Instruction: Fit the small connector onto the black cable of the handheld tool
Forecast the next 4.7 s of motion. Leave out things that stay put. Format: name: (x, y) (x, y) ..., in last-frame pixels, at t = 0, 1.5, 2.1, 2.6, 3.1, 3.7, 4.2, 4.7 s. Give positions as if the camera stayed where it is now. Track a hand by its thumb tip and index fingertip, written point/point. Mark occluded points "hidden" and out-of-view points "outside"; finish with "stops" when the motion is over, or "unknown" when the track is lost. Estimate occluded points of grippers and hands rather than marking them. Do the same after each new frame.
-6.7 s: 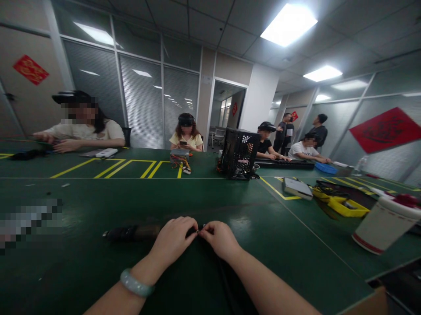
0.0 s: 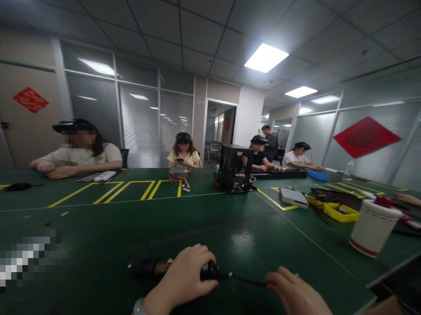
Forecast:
black handheld electric screwdriver: (172, 270) (140, 266) (141, 269) (140, 270) (143, 271) (146, 270) (148, 272) (156, 256)
black cable with small metal connector: hidden (200, 243) (201, 251) (201, 252) (202, 255) (201, 255) (201, 255) (204, 252)
left hand: (215, 284)/(215, 267) (194, 244)/(192, 245) (195, 249)/(194, 251) (194, 248)/(187, 254) (197, 261)/(192, 256) (196, 256)/(197, 250) (192, 259)/(199, 247) (198, 252)/(201, 242)

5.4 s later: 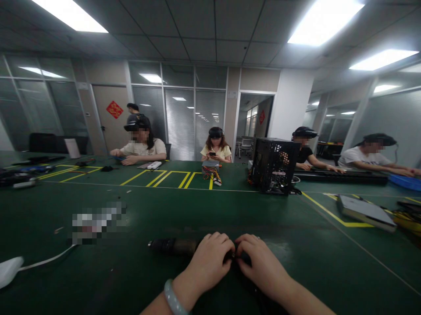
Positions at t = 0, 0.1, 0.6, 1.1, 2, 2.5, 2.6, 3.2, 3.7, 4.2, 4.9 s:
black cable with small metal connector: (235, 255) (235, 255) (236, 255) (240, 263) (237, 257) (234, 259) (234, 260) (234, 259) stops
right hand: (244, 260)/(240, 259) (243, 258)/(240, 257) (242, 260)/(241, 260) (247, 267)/(245, 266) (243, 261)/(243, 264) (239, 259)/(238, 263) stops

